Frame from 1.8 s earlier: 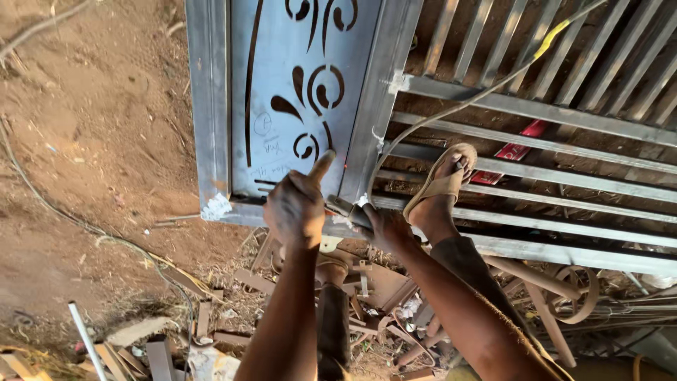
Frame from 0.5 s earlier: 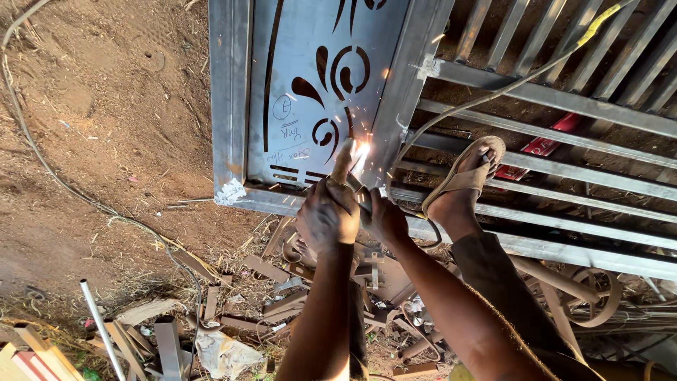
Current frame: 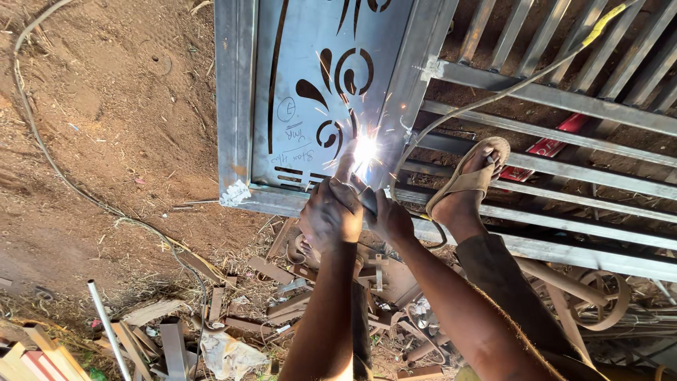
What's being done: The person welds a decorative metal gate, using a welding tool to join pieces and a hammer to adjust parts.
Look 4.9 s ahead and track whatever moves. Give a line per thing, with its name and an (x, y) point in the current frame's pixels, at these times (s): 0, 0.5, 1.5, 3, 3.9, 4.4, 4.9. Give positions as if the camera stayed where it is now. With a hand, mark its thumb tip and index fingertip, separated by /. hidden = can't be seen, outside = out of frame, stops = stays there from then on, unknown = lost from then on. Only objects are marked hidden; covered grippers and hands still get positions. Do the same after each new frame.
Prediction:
wooden-handled hammer: (343, 173) (343, 173) (338, 172) (373, 80) (361, 71) stops
welding electrode holder with cable: (366, 196) (367, 196) (369, 196) (406, 132) (412, 46) (411, 54) (410, 55)
left hand: (335, 178)/(336, 187) (335, 179)/(332, 183) (332, 180)/(332, 184) (354, 72)/(362, 110) (353, 74)/(358, 97) (371, 83)/(362, 92) (358, 75)/(361, 93)
right hand: (364, 210)/(378, 198) (365, 209)/(379, 196) (364, 207)/(379, 187) (403, 159)/(412, 145) (412, 88)/(426, 28) (408, 87)/(407, 39) (413, 91)/(422, 49)

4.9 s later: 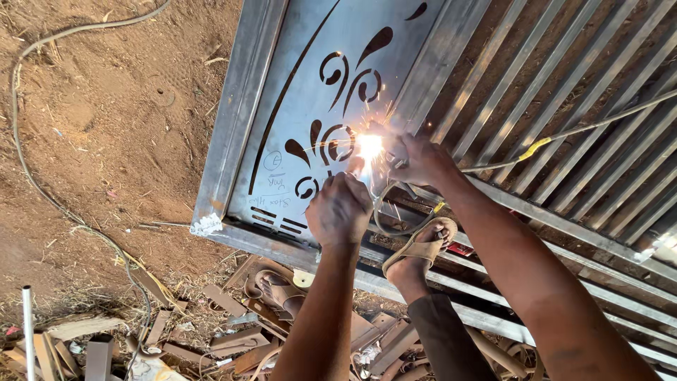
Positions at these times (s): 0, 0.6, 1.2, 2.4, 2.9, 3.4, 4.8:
wooden-handled hammer: (353, 171) (349, 169) (350, 168) (351, 168) (353, 160) (373, 157) (406, 151)
welding electrode holder with cable: (395, 148) (391, 145) (388, 144) (388, 145) (442, 106) outside (447, 129)
left hand: (349, 177)/(349, 188) (349, 175)/(349, 187) (349, 175)/(349, 189) (356, 173)/(353, 188) (355, 166)/(354, 177) (381, 161)/(374, 153) (426, 160)/(428, 173)
right hand: (393, 178)/(406, 144) (391, 178)/(405, 140) (390, 180)/(404, 143) (391, 179)/(403, 141) (435, 149)/(446, 96) (628, 5)/outside (450, 150)/(450, 114)

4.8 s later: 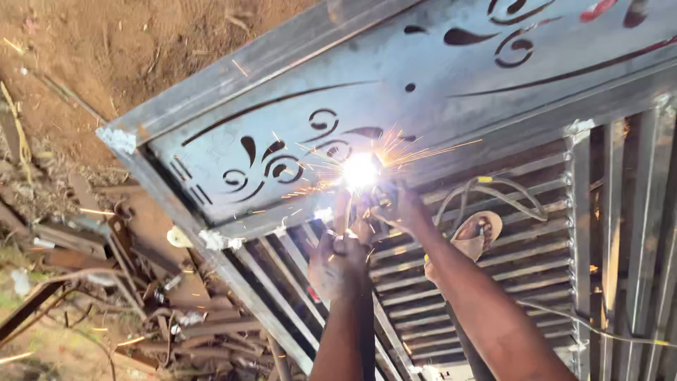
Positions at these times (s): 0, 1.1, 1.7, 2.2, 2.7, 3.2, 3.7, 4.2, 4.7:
wooden-handled hammer: (341, 215) (345, 212) (344, 210) (341, 209) (342, 211) (344, 211) (374, 206) (372, 203) (371, 201)
welding electrode holder with cable: (382, 194) (387, 182) (387, 180) (385, 176) (385, 179) (394, 174) (443, 163) (417, 174) (420, 170)
left hand: (352, 240)/(345, 246) (354, 233)/(344, 238) (358, 231)/(345, 240) (353, 230)/(346, 242) (357, 230)/(347, 243) (355, 230)/(344, 236) (383, 227)/(370, 229) (387, 232)/(369, 232) (385, 230)/(368, 234)
right hand: (372, 214)/(392, 182) (375, 210)/(396, 174) (377, 209)/(398, 174) (377, 208)/(399, 167) (378, 208)/(399, 168) (380, 207)/(406, 172) (430, 197)/(448, 174) (409, 204)/(431, 168) (411, 200)/(427, 165)

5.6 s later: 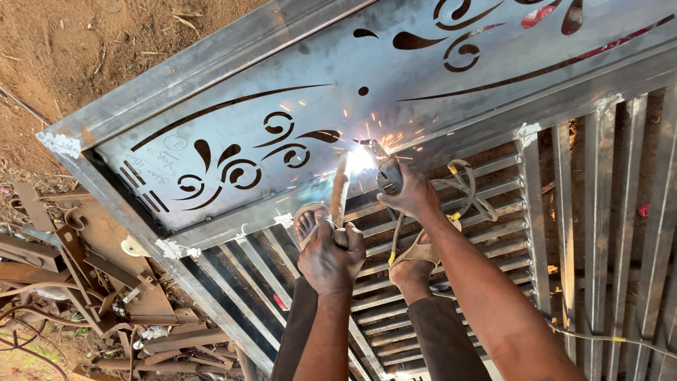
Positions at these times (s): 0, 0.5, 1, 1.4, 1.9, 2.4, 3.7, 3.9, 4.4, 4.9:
wooden-handled hammer: (338, 199) (339, 197) (338, 197) (338, 199) (342, 204) (355, 206) (378, 209) (385, 206) (451, 187) (450, 190)
welding electrode holder with cable: (387, 170) (387, 170) (388, 170) (387, 171) (394, 170) (453, 171) (599, 124) outside (621, 180) (600, 189)
left hand: (351, 227)/(333, 236) (353, 227)/(335, 236) (351, 226)/(334, 238) (352, 226)/(334, 238) (352, 232)/(333, 227) (353, 232)/(336, 221) (349, 230)/(336, 228) (354, 228)/(338, 224) (369, 209)/(351, 210) (360, 207)/(346, 225)
right hand: (379, 200)/(398, 169) (379, 198)/(403, 163) (380, 199)/(406, 160) (380, 202)/(405, 162) (383, 200)/(406, 166) (443, 197)/(463, 165) (575, 148)/(604, 137) (647, 153)/outside (605, 185)/(611, 186) (591, 192)/(592, 191)

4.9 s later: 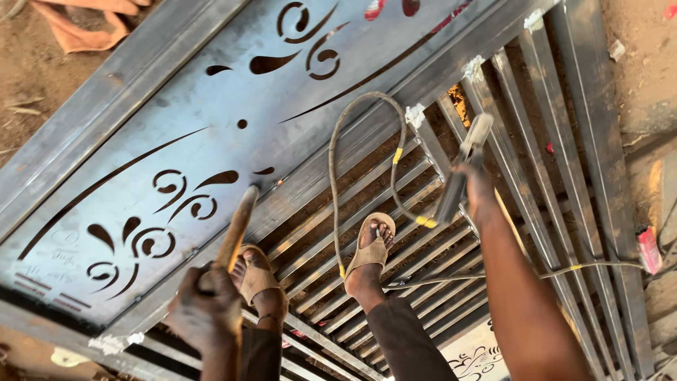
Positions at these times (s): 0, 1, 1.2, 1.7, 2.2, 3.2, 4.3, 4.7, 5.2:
wooden-handled hammer: (232, 241) (153, 264) (135, 271) (110, 237) stops
welding electrode holder with cable: (465, 164) (332, 314) (316, 305) (301, 304) (214, 338) (260, 376) outside outside (304, 365)
long thin welding rod: outside outside outside outside (26, 241) (248, 236) (172, 253) (142, 261) (255, 214)
left hand: (216, 260)/(213, 281) (167, 251)/(184, 249) (154, 258)/(166, 266) outside outside outside outside outside outside
right hand: (456, 170)/(463, 166) (319, 340)/(336, 304) (304, 331)/(321, 300) (285, 324)/(297, 298) (146, 338)/(161, 314) outside outside outside/(274, 372) outside/(296, 364)

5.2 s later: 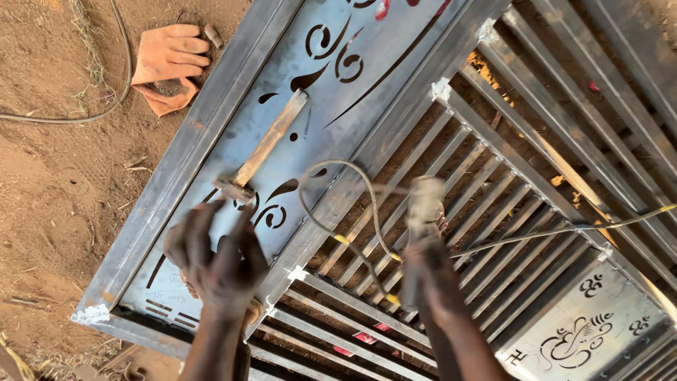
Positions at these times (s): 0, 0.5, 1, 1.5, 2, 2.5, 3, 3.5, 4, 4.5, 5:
wooden-handled hammer: (260, 151) (253, 146) (276, 172) (334, 156) (348, 174) (322, 196) (331, 201) (328, 203) (326, 205) (325, 197) (331, 197)
welding electrode holder with cable: (422, 235) (578, 268) (642, 273) outside (519, 164) (463, 151) (436, 176) (433, 170) (420, 183) (410, 190) (407, 183)
long thin welding rod: (344, 182) (515, 106) (617, 74) (568, 56) (498, 30) (402, 14) (365, 116) (356, 120) (337, 136) (329, 137) (325, 133)
left hand: (246, 219)/(248, 206) (229, 163)/(212, 177) (231, 177)/(216, 182) (342, 168)/(323, 161) (373, 198)/(350, 184) (337, 216)/(320, 212) (338, 211)/(323, 215) (334, 211)/(320, 217) (339, 201)/(323, 212) stops
right hand: (411, 257)/(413, 243) (434, 208)/(420, 202) (546, 224)/(519, 224) (440, 197)/(428, 205) (511, 219)/(510, 170) (454, 198)/(461, 131) (437, 215)/(443, 172) (424, 202)/(431, 175) (419, 221)/(424, 180) (417, 225)/(421, 182) (414, 221)/(419, 181)

